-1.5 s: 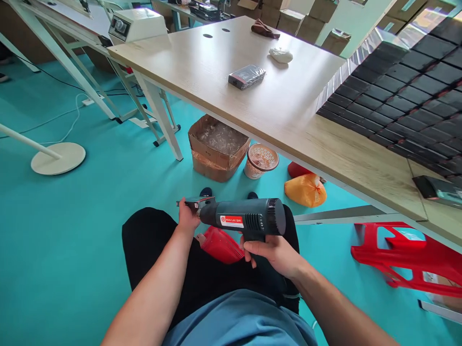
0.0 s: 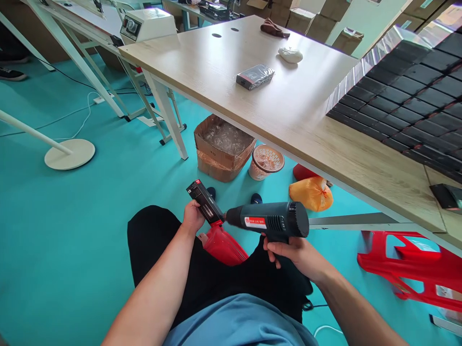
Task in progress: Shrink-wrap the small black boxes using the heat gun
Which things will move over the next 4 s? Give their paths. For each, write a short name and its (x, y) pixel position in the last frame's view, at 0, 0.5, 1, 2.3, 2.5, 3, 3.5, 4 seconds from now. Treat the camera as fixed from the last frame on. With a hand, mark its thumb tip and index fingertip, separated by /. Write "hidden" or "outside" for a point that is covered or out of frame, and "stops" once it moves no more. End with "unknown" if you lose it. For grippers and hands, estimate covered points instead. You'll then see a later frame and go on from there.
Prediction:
black heat gun: (273, 221) (273, 179) (257, 213) (272, 202) (265, 200) (296, 196) (293, 198) (257, 200)
small black box in shrink film: (206, 203) (215, 214) (213, 211) (215, 204) (214, 203) (215, 198) (218, 199) (207, 202)
left hand: (202, 204)/(206, 198) (209, 211)/(212, 207) (208, 210)/(211, 206) (214, 208)/(218, 199) (213, 209)/(217, 200) (210, 206)/(211, 195) stops
right hand: (267, 240)/(264, 239) (265, 199)/(262, 200) (260, 240)/(260, 235) (260, 227)/(258, 225) (257, 226)/(258, 226) (288, 211)/(281, 210) (287, 210)/(279, 213) (252, 224)/(252, 222)

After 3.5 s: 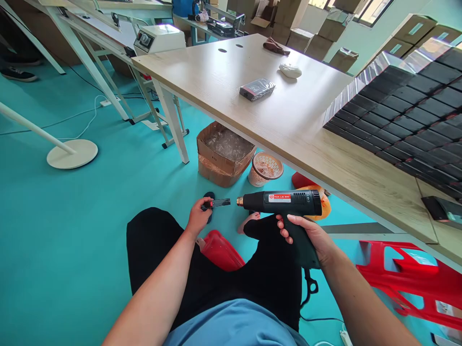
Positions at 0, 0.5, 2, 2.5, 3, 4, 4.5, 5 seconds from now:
black heat gun: (291, 204) (257, 205) (272, 202) (259, 207) (270, 202) (258, 229) (273, 207) (264, 189)
small black box in shrink film: (218, 203) (207, 206) (218, 203) (204, 203) (218, 203) (202, 208) (206, 214) (208, 215)
left hand: (212, 210)/(213, 200) (209, 210)/(213, 201) (208, 208)/(211, 198) (208, 207)/(210, 197) (208, 208)/(211, 199) (196, 204)/(202, 197) (199, 195)/(215, 199) (201, 199)/(216, 201)
right hand: (285, 215)/(278, 218) (251, 228)/(251, 226) (252, 221)/(254, 222) (255, 226)/(253, 225) (251, 222)/(252, 224) (252, 254)/(254, 255) (263, 217)/(261, 220) (252, 208)/(252, 209)

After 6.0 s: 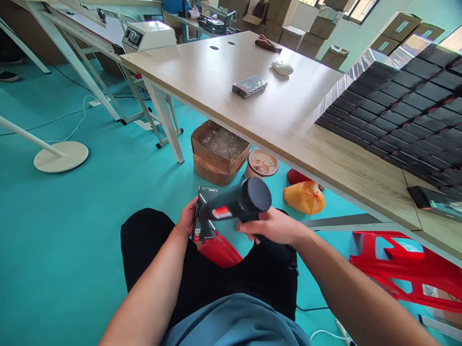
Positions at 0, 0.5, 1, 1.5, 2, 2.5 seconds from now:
black heat gun: (240, 204) (249, 232) (258, 208) (263, 210) (268, 211) (242, 193)
small black box in shrink film: (204, 217) (203, 212) (197, 210) (194, 206) (201, 210) (204, 215)
left hand: (200, 199)/(213, 201) (195, 196)/(209, 196) (182, 203)/(190, 202) (188, 204)/(191, 200) (194, 206)/(194, 202) (198, 207)/(200, 202)
right hand: (241, 229)/(243, 226) (255, 254)/(258, 254) (244, 229)/(243, 231) (258, 228)/(254, 226) (260, 233)/(257, 232) (239, 217)/(239, 215)

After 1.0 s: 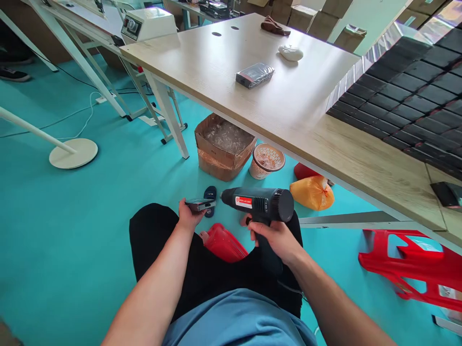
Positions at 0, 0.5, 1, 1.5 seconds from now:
black heat gun: (261, 205) (267, 206) (273, 208) (245, 190)
left hand: (186, 198)/(193, 197) (191, 199)/(194, 195) (197, 201)/(197, 197) (201, 202)/(203, 197)
right hand: (246, 227)/(246, 227) (261, 225)/(257, 223) (264, 231)/(260, 229) (242, 214)/(242, 212)

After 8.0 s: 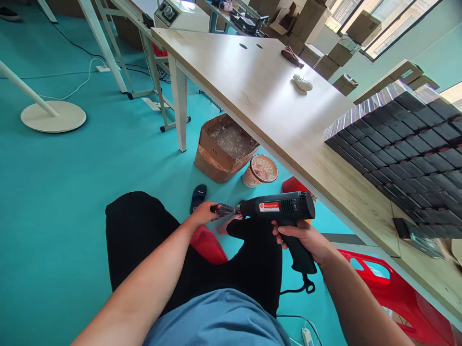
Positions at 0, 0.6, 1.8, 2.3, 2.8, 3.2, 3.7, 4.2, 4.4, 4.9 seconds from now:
black heat gun: (283, 209) (282, 224) (254, 225) (244, 193) (245, 224) (271, 220) (253, 201) (263, 213) (265, 215) (277, 209)
small black box in shrink film: (223, 210) (206, 203) hidden hidden (201, 207) (202, 199) (206, 209) (203, 198) (202, 199) (207, 205)
left hand: (222, 216)/(221, 210) (205, 192)/(208, 196) unknown
right hand: (278, 227)/(273, 224) (281, 245)/(270, 240) (249, 252)/(249, 252) (242, 216)/(242, 213) (250, 249)/(251, 246) (268, 235)/(257, 232) (248, 219)/(242, 217) (254, 230)/(250, 230) (264, 232)/(253, 227) (271, 218)/(264, 215)

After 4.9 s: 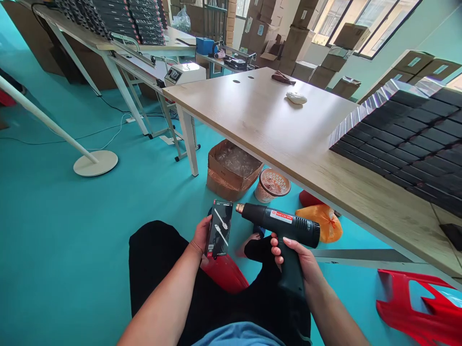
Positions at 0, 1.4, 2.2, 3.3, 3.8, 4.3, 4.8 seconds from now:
black heat gun: (287, 227) (270, 222) (299, 247) (272, 216) (272, 205) (259, 211) (261, 245)
small black box in shrink film: (219, 228) (218, 224) (212, 221) (218, 229) (219, 228) (217, 228) (215, 226)
left hand: (213, 216)/(225, 218) (210, 213)/(222, 215) (200, 210)/(216, 206) (210, 215)/(219, 216) (210, 215)/(219, 218) (212, 214)/(222, 217) (209, 212)/(223, 213)
right hand: (282, 238)/(275, 235) (265, 249)/(264, 250) (295, 265)/(285, 261) (266, 232)/(259, 229) (256, 224)/(254, 223) (256, 243)/(255, 240) (266, 266)/(268, 264)

